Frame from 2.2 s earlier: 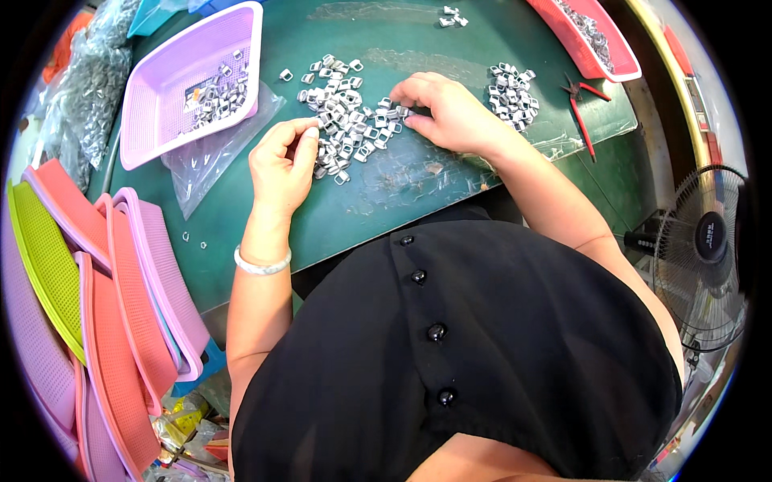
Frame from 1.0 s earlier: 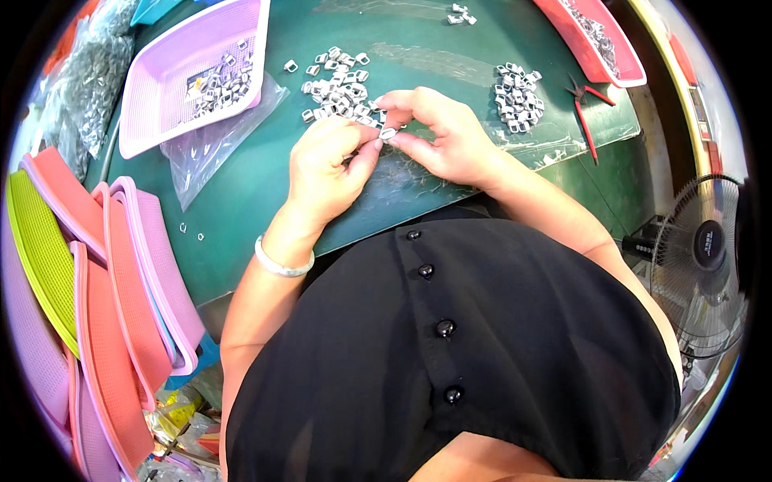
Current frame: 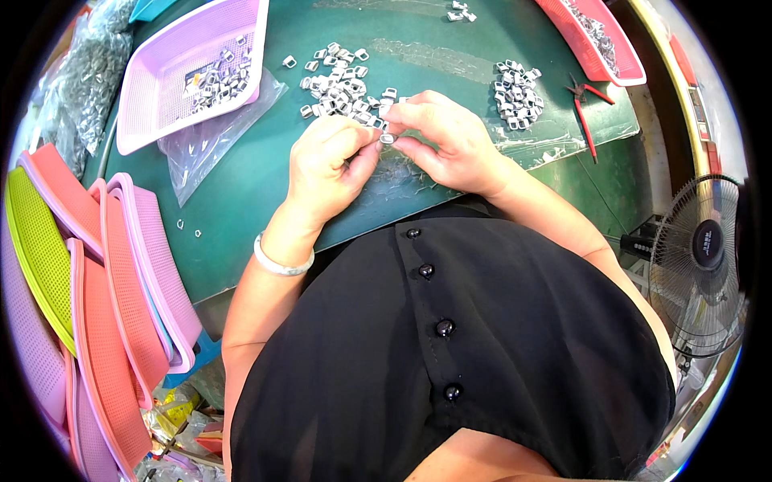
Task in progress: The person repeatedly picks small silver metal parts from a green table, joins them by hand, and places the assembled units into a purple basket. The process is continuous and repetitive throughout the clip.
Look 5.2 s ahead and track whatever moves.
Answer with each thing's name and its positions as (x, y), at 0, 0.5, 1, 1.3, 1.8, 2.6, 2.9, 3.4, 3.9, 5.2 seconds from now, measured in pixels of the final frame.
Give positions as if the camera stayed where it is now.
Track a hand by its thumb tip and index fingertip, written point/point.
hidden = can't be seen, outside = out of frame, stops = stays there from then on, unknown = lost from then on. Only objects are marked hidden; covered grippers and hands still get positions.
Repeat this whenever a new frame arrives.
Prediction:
small silver metal buckle: (387, 139) (388, 140) (386, 139) (378, 138) (353, 139) hidden hidden hidden hidden hidden
small silver metal buckle: hidden hidden hidden hidden (400, 120) (390, 128) (384, 134) (382, 136) (383, 141) (378, 135)
left hand: (371, 144)/(373, 140) (382, 148)/(378, 141) (385, 145)/(385, 140) (378, 145)/(380, 129) (359, 139)/(362, 115) (369, 138)/(374, 125) (373, 141)/(376, 135) (373, 143)/(373, 139) (378, 142)/(382, 147) (366, 134)/(370, 132)
right hand: (401, 139)/(388, 111) (401, 141)/(390, 114) (398, 140)/(382, 116) (398, 140)/(386, 104) (409, 126)/(403, 113) (401, 133)/(400, 116) (394, 138)/(391, 115) (395, 141)/(384, 112) (393, 146)/(377, 116) (392, 137)/(391, 125)

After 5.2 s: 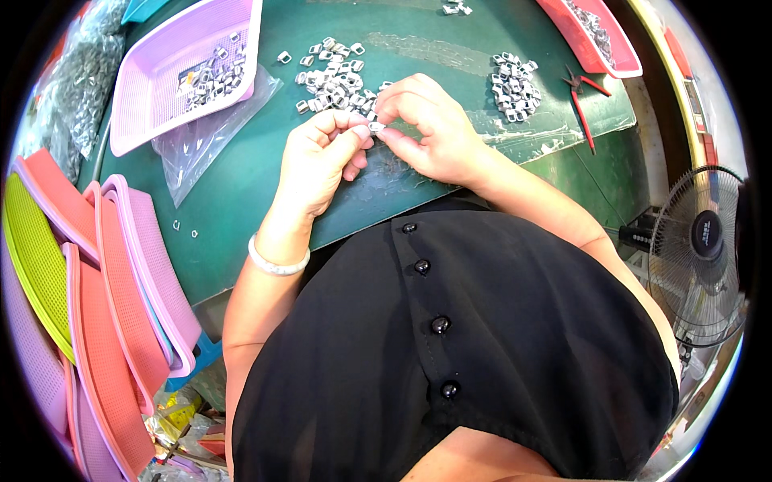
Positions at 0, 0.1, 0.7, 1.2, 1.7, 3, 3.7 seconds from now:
small silver metal buckle: (376, 128) (377, 128) (429, 98) (468, 78) stops
small silver metal buckle: hidden hidden (399, 95) (389, 121) (384, 133) hidden hidden
right hand: (389, 130)/(389, 119) (392, 129)/(393, 119) (427, 100)/(429, 85) (396, 126)/(390, 111) (393, 135)/(376, 100) (436, 110)/(429, 100) (399, 116)/(400, 104)

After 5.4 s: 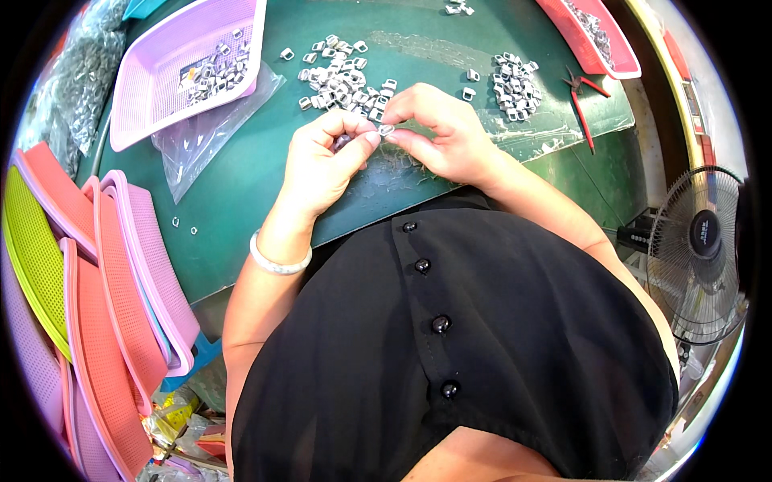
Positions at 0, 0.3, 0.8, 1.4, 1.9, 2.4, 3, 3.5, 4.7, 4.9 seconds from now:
small silver metal buckle: (386, 129) (388, 131) (384, 132) (385, 134) (385, 134) (381, 133) (378, 132) (378, 130) (350, 112) (344, 117)
left hand: (376, 139)/(374, 135) (378, 142)/(374, 140) (376, 141)/(374, 139) (377, 142)/(377, 138) (376, 141)/(376, 137) (372, 135)/(377, 131) (369, 134)/(377, 127) (372, 137)/(378, 128) (343, 115)/(363, 106) (334, 111)/(356, 109)
right hand: (394, 136)/(389, 120) (397, 136)/(390, 116) (395, 140)/(386, 116) (397, 137)/(391, 123) (396, 138)/(390, 122) (388, 140)/(381, 118) (381, 144)/(375, 118) (382, 142)/(374, 117) (405, 106)/(396, 84) (401, 98)/(390, 78)

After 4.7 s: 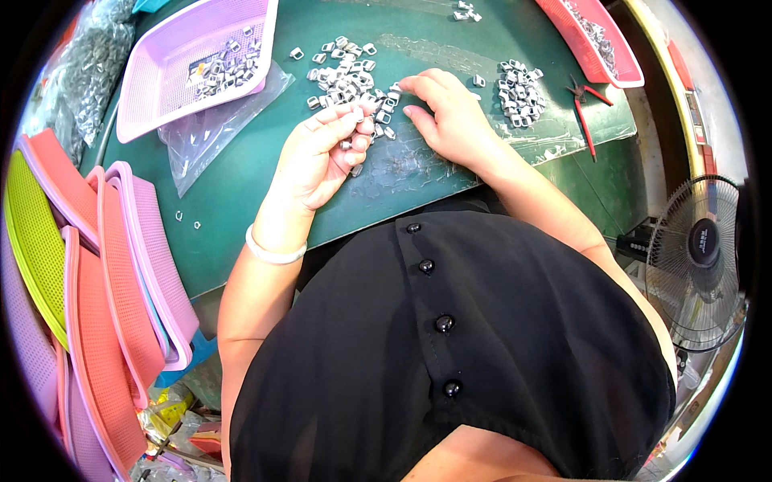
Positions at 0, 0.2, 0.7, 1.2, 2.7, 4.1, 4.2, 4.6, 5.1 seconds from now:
small silver metal buckle: (396, 88) (396, 88) (404, 93) (372, 129) (376, 131) hidden hidden hidden hidden
small silver metal buckle: (393, 96) (393, 96) (393, 96) hidden hidden (396, 99) (390, 103) (384, 117) (375, 120)
left hand: (351, 116)/(370, 108) (342, 111)/(364, 110) (355, 117)/(368, 118) (358, 118)/(372, 124) (363, 119)/(376, 130) stops
right hand: (411, 109)/(403, 87) (408, 101)/(397, 82) (410, 96)/(402, 82) (378, 139)/(363, 101) (391, 136)/(374, 103) (400, 105)/(399, 92) (397, 110)/(392, 94) (387, 123)/(373, 79) (391, 125)/(369, 77)

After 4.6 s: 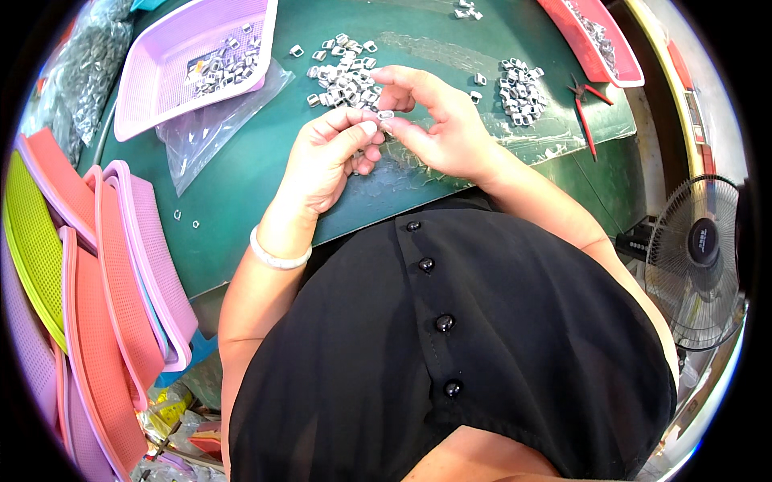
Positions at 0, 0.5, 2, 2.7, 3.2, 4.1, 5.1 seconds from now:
small silver metal buckle: (386, 114) (378, 118) (386, 119) (378, 125) (347, 120) hidden hidden
left hand: (367, 124)/(376, 120) (368, 122)/(374, 124) (372, 127)/(377, 129) (371, 127)/(375, 128) (341, 119)/(356, 111) (384, 132)/(379, 100) (387, 133)/(384, 112)
right hand: (389, 120)/(376, 76) (393, 123)/(372, 74) (397, 123)/(392, 64) (394, 130)/(379, 77) (405, 111)/(393, 86) (392, 100)/(388, 109) (393, 114)/(382, 126)

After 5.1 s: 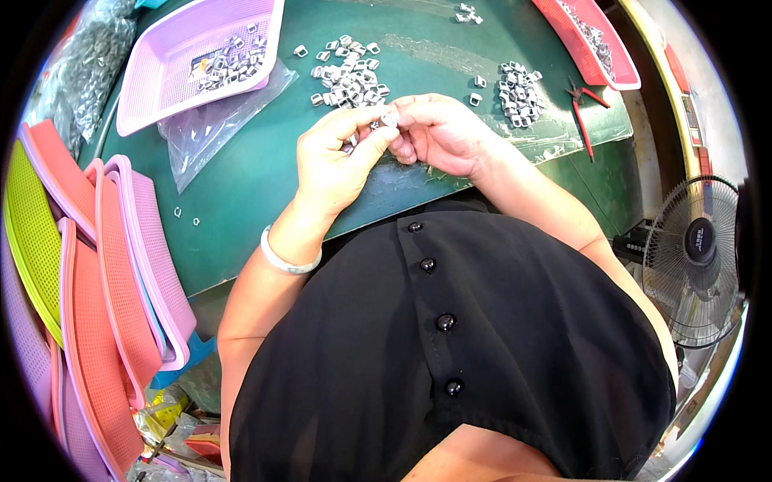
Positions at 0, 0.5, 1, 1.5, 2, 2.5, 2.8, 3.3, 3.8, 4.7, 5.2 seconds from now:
small silver metal buckle: (390, 119) (387, 118) (394, 124) (397, 128) (397, 127) (400, 118) (418, 117) (432, 114) (433, 116) (434, 121) (416, 115)
left hand: (389, 132)/(387, 112) (389, 132)/(388, 113) (392, 136)/(390, 111) (391, 140)/(393, 112) (392, 139)/(394, 108) (398, 133)/(398, 101) (415, 131)/(420, 97) (427, 125)/(426, 106) (428, 127)/(431, 113) (429, 133)/(431, 120) (408, 117)/(416, 120)
right hand: (396, 114)/(384, 125) (396, 114)/(386, 125) (395, 119)/(387, 129) (396, 120)/(384, 128) (395, 119)/(384, 127) (399, 113)/(388, 116) (418, 112)/(409, 115) (435, 111)/(432, 113) (443, 120)/(443, 112) (441, 124)/(438, 113) (440, 127)/(434, 124)

